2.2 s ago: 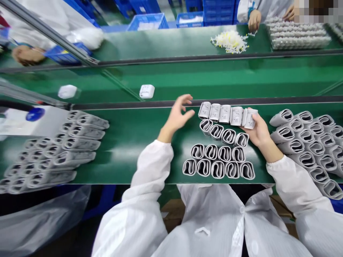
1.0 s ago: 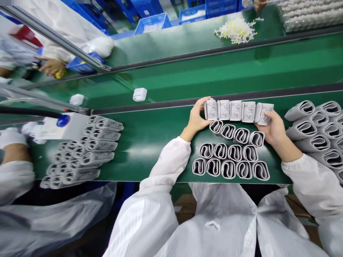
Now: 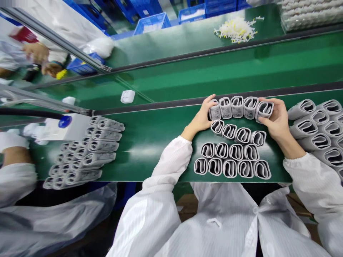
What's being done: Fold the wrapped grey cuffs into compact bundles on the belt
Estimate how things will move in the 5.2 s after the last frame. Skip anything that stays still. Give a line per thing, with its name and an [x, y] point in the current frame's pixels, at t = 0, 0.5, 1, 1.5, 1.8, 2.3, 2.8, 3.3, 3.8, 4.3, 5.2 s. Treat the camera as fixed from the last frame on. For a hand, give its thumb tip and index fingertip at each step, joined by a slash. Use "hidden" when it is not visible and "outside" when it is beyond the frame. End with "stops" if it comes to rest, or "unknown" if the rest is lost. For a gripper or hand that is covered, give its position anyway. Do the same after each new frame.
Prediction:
rolled grey cuff: [214, 111] [213, 108] [119, 150] [95, 169] stops
row of four rolled grey cuffs: [244, 108] [245, 106] [253, 103] [255, 105] [253, 108] [240, 111] [239, 111] [238, 114] stops
left hand: [221, 124]/[216, 103] [219, 116]/[216, 111] [130, 141]/[107, 145] [112, 163]/[83, 175] [172, 131]/[166, 125] [222, 112]/[222, 105] [214, 104]/[218, 103] [215, 109]/[214, 109] [216, 106]/[214, 108] stops
right hand: [256, 118]/[266, 102] [225, 116]/[223, 102] [236, 109]/[238, 96] [240, 109]/[242, 90] [259, 110]/[270, 89] [254, 107]/[258, 101] [253, 107]/[258, 105] [255, 108]/[257, 109] stops

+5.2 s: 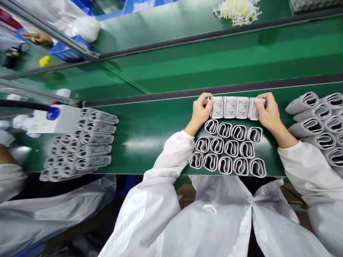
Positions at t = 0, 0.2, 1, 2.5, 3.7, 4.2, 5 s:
row of four rolled grey cuffs: [236, 107] [236, 107] [235, 107] [234, 107] [234, 108] [236, 114] [223, 110]
batch of fourteen rolled grey cuffs: [228, 148] [228, 148] [228, 148] [228, 148] [228, 148] [228, 148] [230, 136]
left hand: [213, 98]/[213, 100] [212, 98]/[213, 100] [205, 95]/[210, 97] [208, 95]/[211, 98] [208, 95]/[211, 97] [204, 106]/[206, 99] [210, 146]/[197, 128]
right hand: [254, 100]/[257, 102] [255, 101]/[257, 102] [257, 101]/[256, 102] [259, 100]/[256, 103] [264, 97]/[259, 105] [265, 106]/[261, 103] [266, 125]/[259, 111]

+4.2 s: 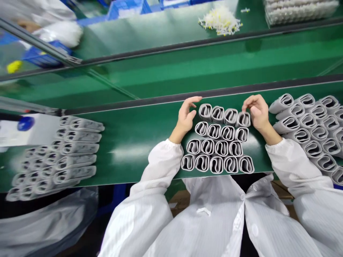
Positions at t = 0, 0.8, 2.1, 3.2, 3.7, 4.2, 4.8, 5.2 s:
row of four rolled grey cuffs: [225, 115] [210, 112] [200, 37] [64, 49] stops
batch of fourteen rolled grey cuffs: [218, 148] [219, 137] [197, 65] [68, 77] stops
large batch of rolled grey cuffs: [312, 133] [312, 133] [312, 133] [308, 133] [305, 130] [240, 114] [226, 113] [228, 113]
left hand: [193, 109]/[195, 102] [202, 148]/[188, 131] [173, 55]/[171, 50] [289, 104]/[283, 94] [328, 150]/[332, 130] [250, 122]/[254, 107] [226, 102]/[225, 84] [223, 112]/[224, 93]
right hand: [248, 106]/[246, 104] [251, 124]/[245, 111] [213, 52]/[223, 40] outside [341, 132]/outside [275, 122]/[271, 117] [266, 113]/[275, 104] [235, 134]/[238, 115]

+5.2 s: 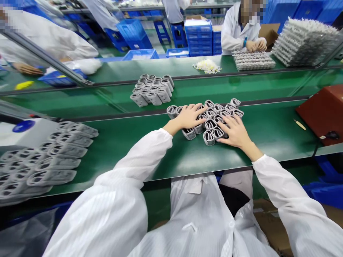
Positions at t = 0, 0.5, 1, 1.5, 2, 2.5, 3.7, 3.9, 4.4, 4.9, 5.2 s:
large batch of rolled grey cuffs: [210, 121] [212, 132] [215, 133] [213, 133] [218, 139] [209, 137] stops
left hand: [206, 120]/[207, 108] [192, 109]/[191, 94] [192, 104]/[191, 107] [188, 126]/[187, 122] [194, 119]/[187, 109] [199, 118]/[196, 113] [184, 109]/[187, 108] [184, 113]/[186, 106] [186, 120]/[187, 105] stops
right hand: [217, 138]/[218, 122] [227, 137]/[229, 123] [235, 119]/[234, 121] [237, 148]/[238, 138] [233, 156]/[236, 138] [214, 160]/[212, 144] [220, 107]/[226, 98] [221, 110]/[227, 100] stops

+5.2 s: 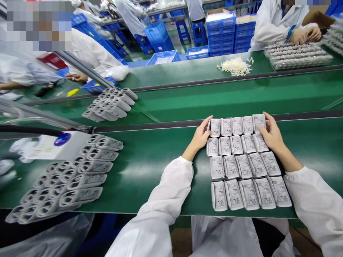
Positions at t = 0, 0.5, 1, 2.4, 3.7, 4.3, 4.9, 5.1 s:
left hand: [210, 132]/[212, 117] [210, 132]/[212, 117] [209, 131]/[212, 117] [208, 130]/[209, 116] [212, 128]/[210, 116] [207, 125]/[210, 116] [209, 126]/[210, 116] [210, 126]/[210, 116]

